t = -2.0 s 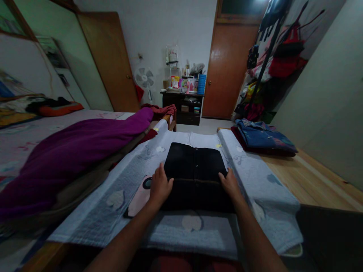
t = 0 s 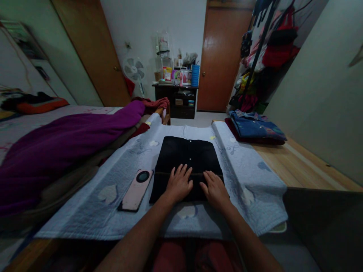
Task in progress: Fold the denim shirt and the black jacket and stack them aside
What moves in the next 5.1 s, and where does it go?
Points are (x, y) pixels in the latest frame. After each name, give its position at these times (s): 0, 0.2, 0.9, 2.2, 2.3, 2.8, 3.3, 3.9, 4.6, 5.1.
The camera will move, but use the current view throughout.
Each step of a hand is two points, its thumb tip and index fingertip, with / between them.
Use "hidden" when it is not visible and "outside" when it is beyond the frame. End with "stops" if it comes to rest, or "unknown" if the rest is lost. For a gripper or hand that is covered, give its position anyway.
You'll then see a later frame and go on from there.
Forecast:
left hand: (192, 180)/(192, 169) (192, 181)/(192, 169) (192, 181)/(192, 169) (183, 179)/(184, 171) (182, 180)/(183, 171) (179, 171)/(176, 160) (176, 158)/(171, 149) (184, 161)/(185, 152) (185, 147)/(183, 141) (182, 168)/(183, 158)
right hand: (201, 183)/(203, 174) (202, 181)/(204, 170) (208, 181)/(207, 174) (189, 171)/(187, 164) (187, 172)/(188, 164) (186, 173)/(187, 164) unknown

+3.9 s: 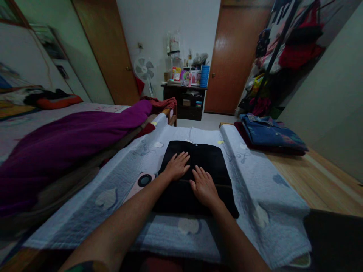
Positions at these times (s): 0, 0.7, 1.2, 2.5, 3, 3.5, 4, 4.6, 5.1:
left hand: (189, 166)/(191, 157) (191, 151)/(189, 144) (187, 174)/(188, 163) (182, 169)/(180, 159) (182, 175)/(176, 163) (183, 164)/(177, 153) (182, 156)/(176, 147) (196, 178)/(196, 169) (196, 178)/(196, 167)

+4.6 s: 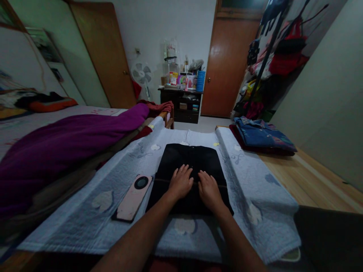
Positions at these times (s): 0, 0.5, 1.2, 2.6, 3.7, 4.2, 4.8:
right hand: (200, 182)/(196, 173) (198, 177)/(195, 166) (196, 163)/(197, 154) unknown

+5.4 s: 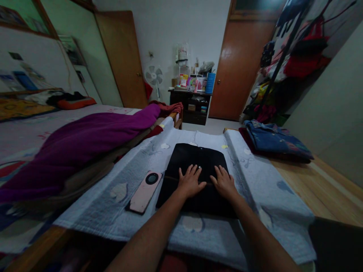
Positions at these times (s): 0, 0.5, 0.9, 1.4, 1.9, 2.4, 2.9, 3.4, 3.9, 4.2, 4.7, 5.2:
right hand: (212, 176)/(215, 167) (211, 165)/(216, 158) (214, 159)/(218, 155) (219, 185)/(222, 176) (216, 181)/(214, 176) (210, 165)/(216, 157) (210, 157)/(215, 152) (210, 175)/(210, 167) unknown

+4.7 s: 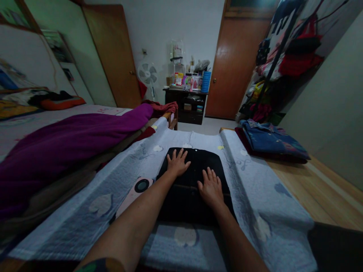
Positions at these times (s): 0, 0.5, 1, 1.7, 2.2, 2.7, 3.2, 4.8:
black jacket with brown collar: (193, 186) (193, 186) (193, 186) (193, 186) (193, 186) (193, 186) (193, 186) (199, 142)
left hand: (190, 162)/(187, 152) (185, 153)/(181, 149) (188, 183)/(188, 173) (185, 170)/(181, 158) (173, 169)/(162, 156) (173, 167)/(172, 168) (174, 165)/(175, 168) unknown
right hand: (199, 182)/(203, 171) (199, 182)/(203, 171) (199, 182)/(203, 171) (200, 182)/(203, 171) (217, 176)/(225, 168) (214, 171)/(214, 173) (213, 170)/(211, 173) (223, 152)/(221, 139)

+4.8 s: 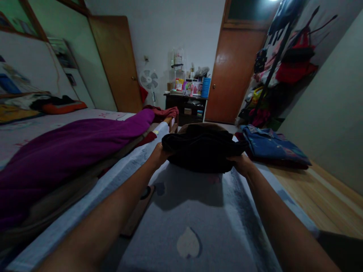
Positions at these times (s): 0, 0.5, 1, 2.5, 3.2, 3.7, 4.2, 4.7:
black jacket with brown collar: (202, 148) (198, 196) (196, 208) stops
right hand: (226, 158)/(223, 145) (232, 186)/(228, 178) (245, 233)/(234, 214) (204, 209)/(205, 193) (223, 197)/(222, 195) (209, 182)/(209, 173) (216, 173)/(216, 167) (219, 167)/(218, 167)

